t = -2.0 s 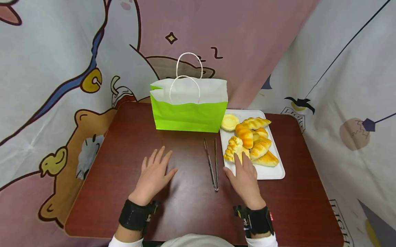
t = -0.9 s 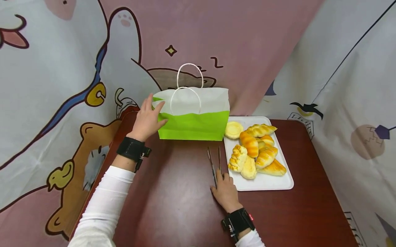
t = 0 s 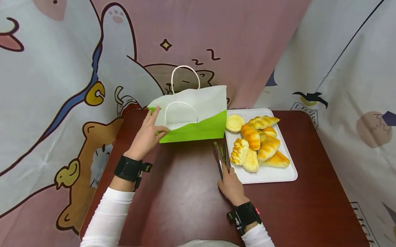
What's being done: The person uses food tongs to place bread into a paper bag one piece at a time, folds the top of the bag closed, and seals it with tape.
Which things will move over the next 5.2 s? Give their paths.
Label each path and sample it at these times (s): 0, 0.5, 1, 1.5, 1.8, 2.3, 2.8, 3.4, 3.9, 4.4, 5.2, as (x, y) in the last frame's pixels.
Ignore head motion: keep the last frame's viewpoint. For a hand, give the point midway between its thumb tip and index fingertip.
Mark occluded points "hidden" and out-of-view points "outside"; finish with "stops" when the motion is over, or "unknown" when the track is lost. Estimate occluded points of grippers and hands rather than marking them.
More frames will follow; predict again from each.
green paper bag with white handles: (191, 117) (186, 122) (185, 120) (186, 119) (186, 119) (187, 119) (187, 121) (188, 121) (188, 122) stops
metal food tongs: (222, 161) (227, 161) (227, 160) (237, 157) (250, 158) (259, 160) (252, 161) (246, 161) (247, 161) (255, 162) (269, 145)
pale bread with bumpy toasted top: (239, 152) (239, 152) (239, 152) (239, 152) (239, 152) (239, 152) (239, 152) (239, 152) (235, 144) (240, 140) (253, 117)
left hand: (165, 132) (160, 141) (165, 140) (166, 142) (167, 143) stops
right hand: (221, 172) (231, 172) (235, 170) (245, 169) (260, 170) (269, 171) (263, 171) (256, 172) (257, 174) (266, 173) (283, 160)

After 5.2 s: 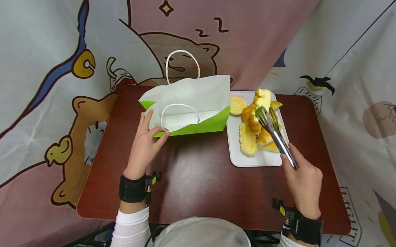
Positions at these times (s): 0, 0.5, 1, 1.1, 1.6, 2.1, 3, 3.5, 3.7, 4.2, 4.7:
metal food tongs: (275, 134) (269, 119) (242, 111) (237, 111) (227, 105) (216, 105) (215, 105) (236, 89) (245, 94) (250, 106) (264, 115)
pale bread with bumpy toasted top: (262, 104) (248, 83) (213, 83) (206, 88) (199, 99) (197, 106) (211, 117) stops
right hand: (288, 151) (285, 135) (261, 126) (255, 124) (243, 113) (231, 109) (232, 109) (253, 97) (264, 106) (267, 121) (279, 134)

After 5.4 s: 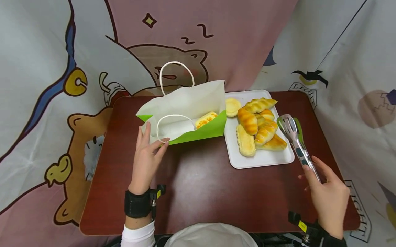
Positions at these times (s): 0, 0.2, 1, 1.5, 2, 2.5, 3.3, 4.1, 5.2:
metal food tongs: (297, 145) (298, 149) (284, 149) (274, 145) (274, 146) (273, 147) (281, 140) (272, 127) (242, 107)
long bread roll with white stripes: (265, 132) (265, 132) (265, 132) (265, 132) (267, 134) (267, 135) (274, 126) (261, 107) (219, 82)
right hand: (312, 160) (313, 165) (300, 161) (288, 158) (282, 164) (282, 166) (290, 161) (282, 149) (261, 128)

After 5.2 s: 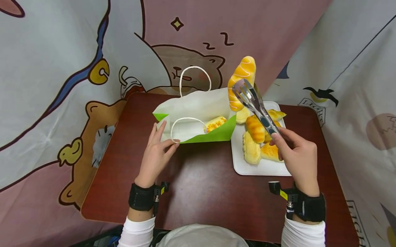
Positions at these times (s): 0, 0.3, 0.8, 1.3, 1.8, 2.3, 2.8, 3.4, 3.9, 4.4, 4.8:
metal food tongs: (258, 110) (249, 114) (234, 122) (228, 125) (227, 127) (225, 126) (221, 127) (220, 124) (219, 122) (219, 121) (223, 120)
long bread roll with white stripes: (242, 83) (229, 90) (213, 102) (208, 110) (204, 116) (204, 121) (202, 131) (200, 128) stops
right hand: (275, 132) (265, 134) (249, 136) (245, 138) (243, 138) (239, 138) (234, 137) (233, 135) (235, 135) (232, 132) (235, 134)

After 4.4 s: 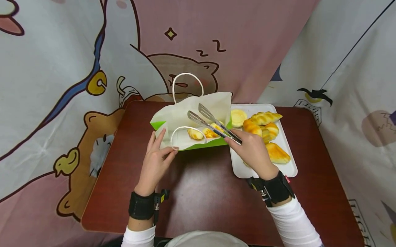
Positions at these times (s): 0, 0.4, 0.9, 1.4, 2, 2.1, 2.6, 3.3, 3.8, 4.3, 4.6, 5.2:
metal food tongs: (214, 125) (217, 124) (233, 122) (250, 130) (270, 147) (270, 150) (270, 157) (266, 155) (265, 152) (264, 151) (264, 151) (274, 147)
orange-brown croissant: (252, 128) (252, 128) (252, 128) (252, 128) (252, 128) (252, 128) (252, 128) (252, 128) (252, 128) (253, 127) (253, 127) (262, 121)
right hand: (227, 135) (230, 137) (245, 141) (259, 149) (278, 165) (277, 167) (279, 173) (277, 169) (275, 165) (273, 164) (273, 164) (282, 163)

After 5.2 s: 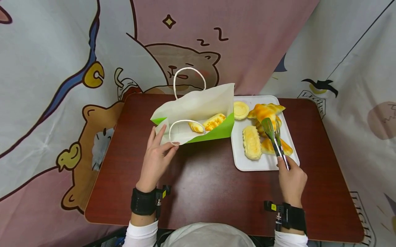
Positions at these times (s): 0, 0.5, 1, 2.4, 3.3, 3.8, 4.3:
metal food tongs: (276, 141) (286, 130) (272, 119) (243, 113) (241, 120) (237, 123) (224, 125)
orange-brown croissant: (265, 116) (272, 98) (249, 83) (214, 84) (210, 91) (203, 96) (193, 112)
right hand: (284, 158) (295, 147) (286, 138) (258, 130) (258, 136) (254, 139) (241, 137)

